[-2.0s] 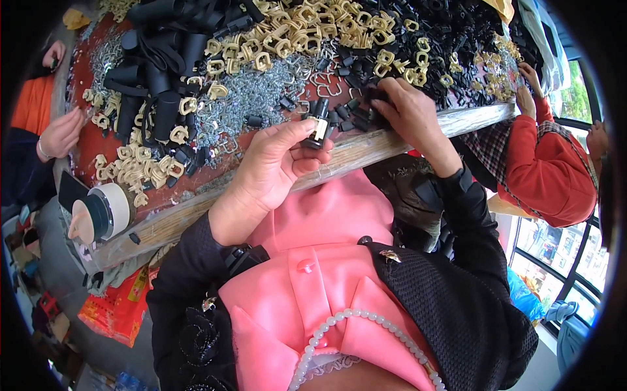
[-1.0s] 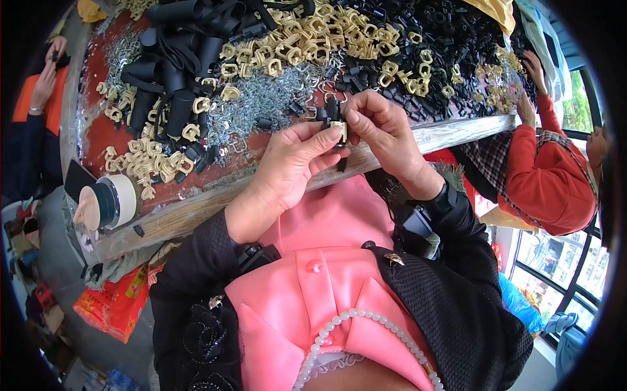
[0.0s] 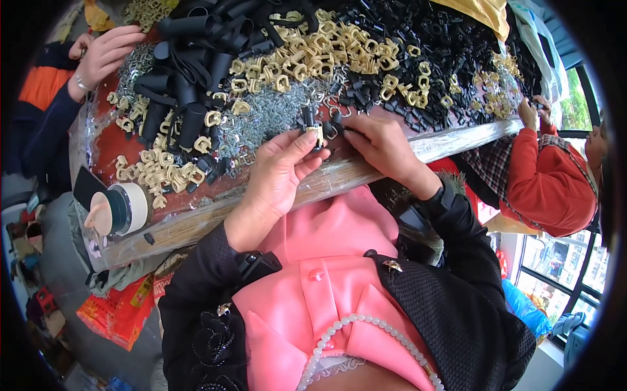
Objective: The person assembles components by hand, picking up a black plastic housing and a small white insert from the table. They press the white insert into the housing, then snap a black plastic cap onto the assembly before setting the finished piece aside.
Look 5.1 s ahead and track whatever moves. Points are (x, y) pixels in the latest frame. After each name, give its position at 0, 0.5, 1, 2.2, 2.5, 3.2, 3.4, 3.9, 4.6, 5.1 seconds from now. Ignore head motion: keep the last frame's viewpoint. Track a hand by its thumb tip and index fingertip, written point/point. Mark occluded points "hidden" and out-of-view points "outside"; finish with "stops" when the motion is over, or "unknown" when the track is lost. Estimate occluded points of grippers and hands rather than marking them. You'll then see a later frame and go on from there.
black plastic core with cream clip: (312, 131) (325, 133) (323, 132) (333, 94) (335, 92) (323, 85) (323, 90) (335, 115) (317, 108) (287, 111)
black cylindrical housing with strap: hidden hidden outside outside outside (356, 6) (377, 72) (317, 141) (351, 115) (330, 139)
small black plastic cap: (339, 125) (327, 130) hidden hidden hidden hidden hidden hidden hidden hidden
left hand: (308, 135)/(315, 134) (324, 137)/(326, 130) (319, 138)/(326, 134) (329, 100)/(338, 103) (321, 96)/(335, 102) (305, 85)/(315, 86) (307, 90)/(313, 86) (324, 108)/(327, 108) (306, 108)/(310, 100) (277, 114)/(281, 105)
right hand: (351, 136)/(348, 121) (344, 146)/(337, 121) (337, 155)/(333, 123) (350, 11)/(362, 2) (327, 15)/outside (350, 34)/(354, 13) (381, 95)/(371, 73) (339, 121)/(333, 95) (336, 146)/(335, 112) (340, 165)/(333, 134)

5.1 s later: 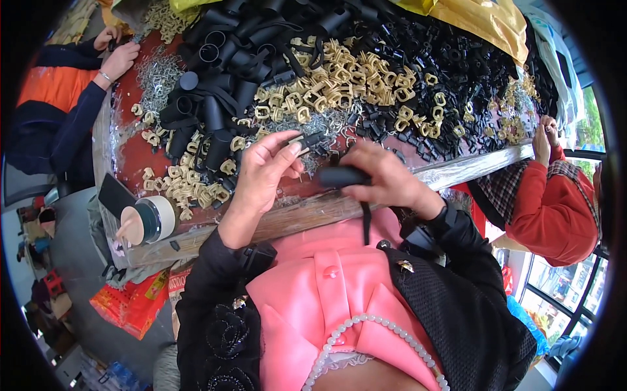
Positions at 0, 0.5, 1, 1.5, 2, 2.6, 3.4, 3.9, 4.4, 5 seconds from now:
black plastic core with cream clip: (307, 143) (329, 164) (336, 172) (335, 167) hidden hidden hidden hidden hidden hidden
black cylindrical housing with strap: (344, 177) (362, 163) (367, 173) (366, 170) (356, 163) (366, 178) (372, 177) (372, 194) (381, 210) (472, 266)
left hand: (297, 147)/(301, 135) (327, 162)/(330, 154) (333, 171)/(336, 161) (336, 169)/(338, 159) (331, 153)/(334, 148) (349, 169)/(343, 140) (365, 182)/(360, 146) (375, 168)/(364, 133) (398, 142)/(393, 120) (415, 135)/(416, 130)
right hand: (353, 192)/(348, 163) (370, 172)/(364, 150) (374, 183)/(368, 164) (369, 178)/(365, 158) (364, 176)/(359, 147) (373, 215)/(337, 151) (376, 210)/(359, 153) (385, 209)/(366, 176) (374, 242)/(366, 185) (471, 269)/(472, 255)

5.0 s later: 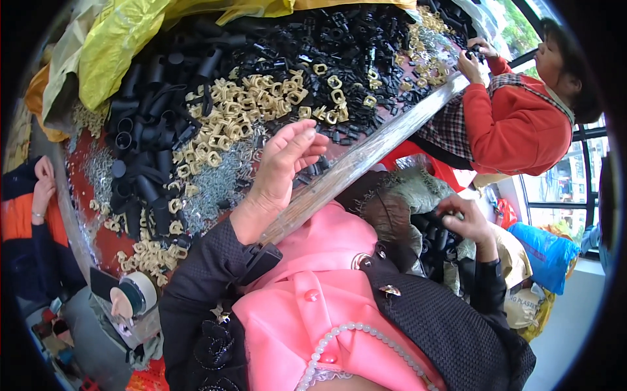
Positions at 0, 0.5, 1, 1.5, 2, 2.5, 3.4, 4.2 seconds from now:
black plastic core: hidden hidden (292, 137) (236, 180) (234, 187) (237, 190) (230, 190) (220, 182)
small metal wire spring: hidden hidden hidden hidden (253, 170) (249, 180) (244, 180) hidden
left hand: (306, 131)/(314, 125) (310, 143)/(312, 138) (289, 144)/(295, 136) (238, 190)/(239, 178) (237, 195)/(238, 185) (250, 186)/(246, 182) (241, 182)/(239, 183) (234, 174)/(236, 179)
right hand: (443, 224)/(440, 210) (362, 72)/(361, 65) (305, 154)/(300, 148) (276, 159)/(271, 155) (262, 168)/(261, 161) (252, 177)/(253, 182) (247, 177)/(252, 184) (250, 167)/(251, 164)

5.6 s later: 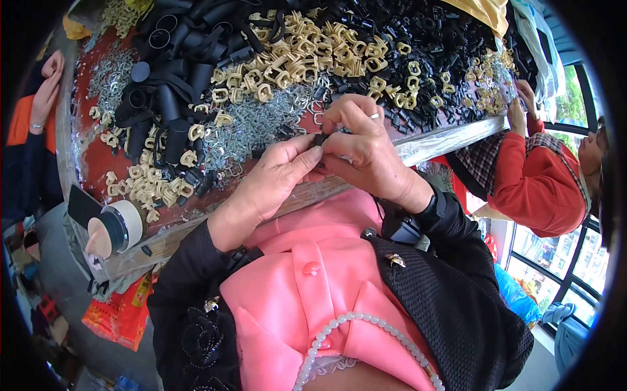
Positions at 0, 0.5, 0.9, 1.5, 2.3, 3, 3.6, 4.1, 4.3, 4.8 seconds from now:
black plastic core: (320, 141) (309, 124) (299, 124) (293, 118) (316, 133) (307, 128) (318, 131) (324, 135) stops
small metal wire hook: hidden hidden hidden (315, 110) (319, 120) (323, 130) (324, 144) (323, 150) (323, 152) hidden
left hand: (318, 143)/(334, 143) (301, 128)/(313, 127) (291, 129)/(301, 128) (284, 123)/(294, 123) (296, 133)/(316, 128) (291, 130)/(312, 130) (305, 140)/(317, 135) (315, 148)/(325, 144) (314, 147)/(326, 142) (313, 141)/(324, 133)
right hand: (333, 159)/(330, 151) (357, 95)/(359, 89) (352, 100)/(353, 93) (325, 108)/(325, 108) (331, 133)/(328, 149) (334, 135)/(335, 129) (332, 145)/(337, 139) (334, 154)/(338, 147) (331, 159)/(338, 142) (375, 110)/(377, 96)

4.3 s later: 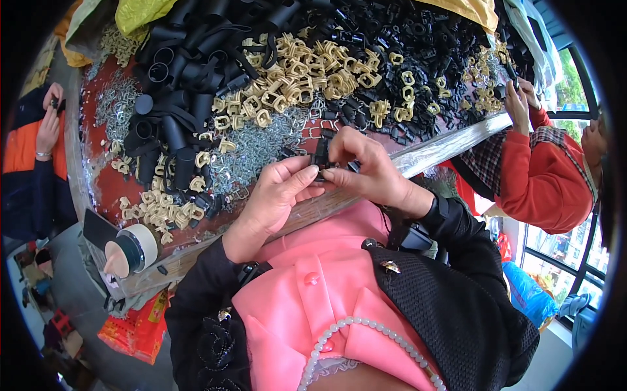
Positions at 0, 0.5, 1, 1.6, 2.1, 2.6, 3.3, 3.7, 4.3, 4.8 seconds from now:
black plastic core: (321, 154) (323, 151) (319, 137) (318, 134) (310, 138) (316, 181) (316, 172) (295, 145) (302, 149) (305, 142)
cream plastic clip: (379, 111) (373, 116) (348, 133) (338, 147) (339, 129) (327, 182) (316, 176) (298, 154) (304, 156) (307, 150)
left hand: (313, 168)/(325, 161) (311, 162)/(323, 153) (306, 149)/(320, 144) (309, 144)/(318, 133) (303, 148)/(310, 138) (308, 170)/(318, 179) (309, 176)/(319, 175) (297, 160)/(296, 148) (302, 160)/(300, 149) (304, 155)/(303, 143)
right hand: (331, 178)/(335, 161) (372, 123)/(373, 110) (352, 127)/(340, 124) (334, 155)/(327, 133) (343, 143)/(340, 123) (341, 190)/(323, 169) (345, 179)/(333, 153) (347, 150)/(343, 139) (346, 147)/(340, 139) (328, 150)/(325, 137)

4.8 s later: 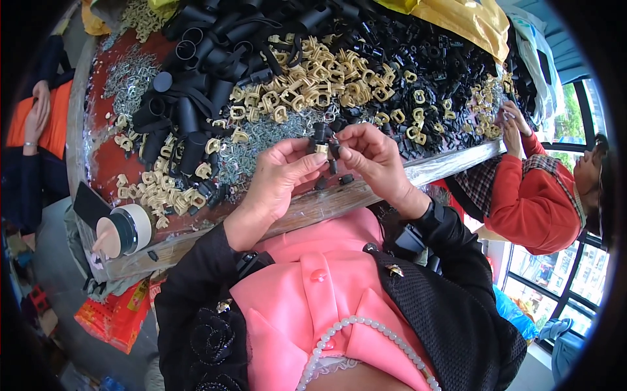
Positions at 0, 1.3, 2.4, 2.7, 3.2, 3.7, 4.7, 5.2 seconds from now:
black plastic core: (319, 143) (297, 130) (313, 147) (312, 156) (311, 158) (313, 156) hidden hidden
cream plastic clip: (321, 151) (292, 135) (302, 151) (301, 152) (301, 155) (300, 157) hidden hidden
black cylindrical housing with strap: hidden (314, 24) (355, 147) (334, 158) (330, 159) (361, 154) (338, 172) (333, 185)
left hand: (318, 155)/(317, 144) (288, 135)/(293, 130) (297, 149)/(302, 140) (301, 153)/(308, 148) (301, 153)/(309, 149) (300, 156)/(308, 149) (312, 151)/(318, 154) (310, 134)/(330, 149)
right hand: (341, 153)/(339, 141) (302, 30)/(319, 12) (344, 134)/(332, 112) (320, 169)/(298, 135) (320, 170)/(301, 136) (366, 136)/(336, 115) (371, 163)/(302, 139) (350, 193)/(320, 168)

